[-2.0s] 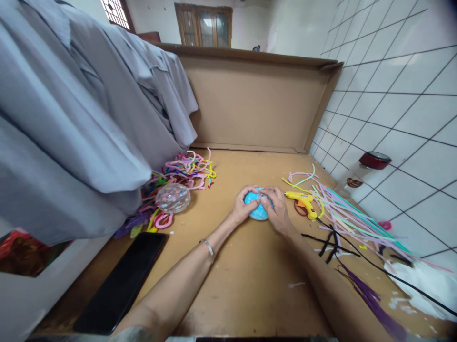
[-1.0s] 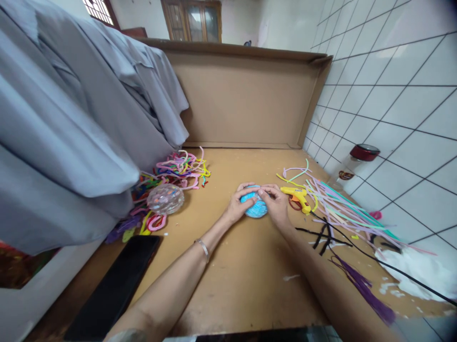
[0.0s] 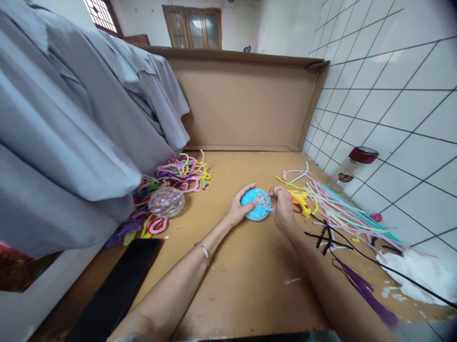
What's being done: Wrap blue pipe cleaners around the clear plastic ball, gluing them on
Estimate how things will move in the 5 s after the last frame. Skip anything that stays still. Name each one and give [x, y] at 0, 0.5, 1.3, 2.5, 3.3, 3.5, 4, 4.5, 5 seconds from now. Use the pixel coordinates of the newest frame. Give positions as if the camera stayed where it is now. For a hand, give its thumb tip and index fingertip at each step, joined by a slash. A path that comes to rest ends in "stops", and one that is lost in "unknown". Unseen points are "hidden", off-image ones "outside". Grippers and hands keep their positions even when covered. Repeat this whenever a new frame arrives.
left hand: [258, 203]/[256, 187] [255, 201]/[248, 181] [251, 199]/[244, 181] [253, 195]/[245, 184] [260, 198]/[249, 182] [260, 199]/[248, 181] [257, 198]/[250, 178] [252, 187]/[251, 180] [254, 193]/[252, 182]
right hand: [275, 190]/[274, 197] [264, 191]/[258, 192] [255, 197]/[247, 192] [264, 193]/[255, 185] [258, 182]/[261, 185] [257, 186]/[261, 185] [257, 187]/[261, 186] [257, 188]/[261, 186] [264, 183]/[265, 185]

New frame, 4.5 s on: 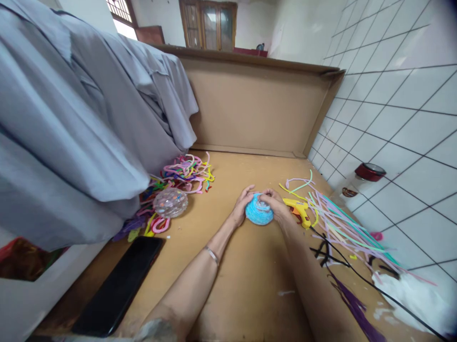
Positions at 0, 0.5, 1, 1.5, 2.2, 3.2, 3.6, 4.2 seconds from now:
clear plastic ball wrapped in blue pipe cleaners: [259, 209] [259, 210] [254, 204] [250, 204] [251, 206] stops
left hand: [254, 196]/[254, 187] [256, 202]/[255, 189] [248, 197]/[244, 185] [244, 196]/[242, 184] [247, 200]/[245, 184] [252, 198]/[248, 185] stops

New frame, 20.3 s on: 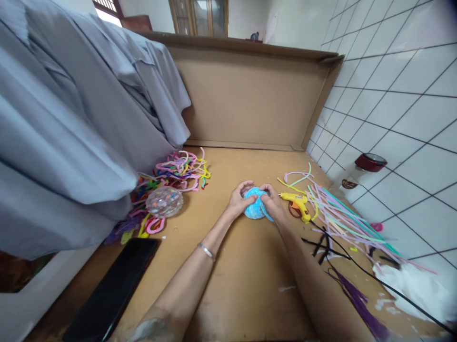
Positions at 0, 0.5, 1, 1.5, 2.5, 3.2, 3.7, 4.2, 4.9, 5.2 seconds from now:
left hand: [258, 197]/[253, 184] [251, 189]/[248, 182] [262, 212]/[259, 187] [266, 208]/[260, 188] [260, 206]/[256, 187] [253, 201]/[255, 188] [254, 201]/[256, 188] [253, 201]/[255, 188] stops
right hand: [262, 196]/[261, 191] [261, 193]/[263, 188] [262, 188]/[264, 190] [264, 188]/[265, 189] [260, 190]/[261, 189] [259, 193]/[260, 192] [259, 194]/[256, 194] stops

